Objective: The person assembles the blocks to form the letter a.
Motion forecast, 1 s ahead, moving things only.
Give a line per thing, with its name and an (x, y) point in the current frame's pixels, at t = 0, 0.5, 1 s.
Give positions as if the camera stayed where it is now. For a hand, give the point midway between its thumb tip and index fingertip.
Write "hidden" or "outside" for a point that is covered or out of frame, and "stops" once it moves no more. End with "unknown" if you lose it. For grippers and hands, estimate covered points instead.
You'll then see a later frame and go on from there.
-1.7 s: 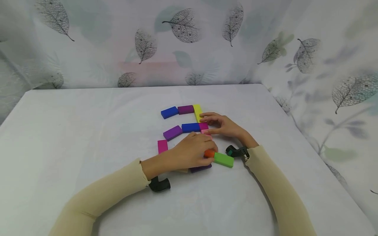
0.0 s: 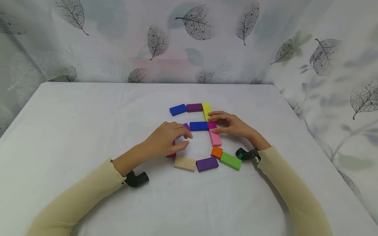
left hand: (191, 142) (222, 155) (226, 158)

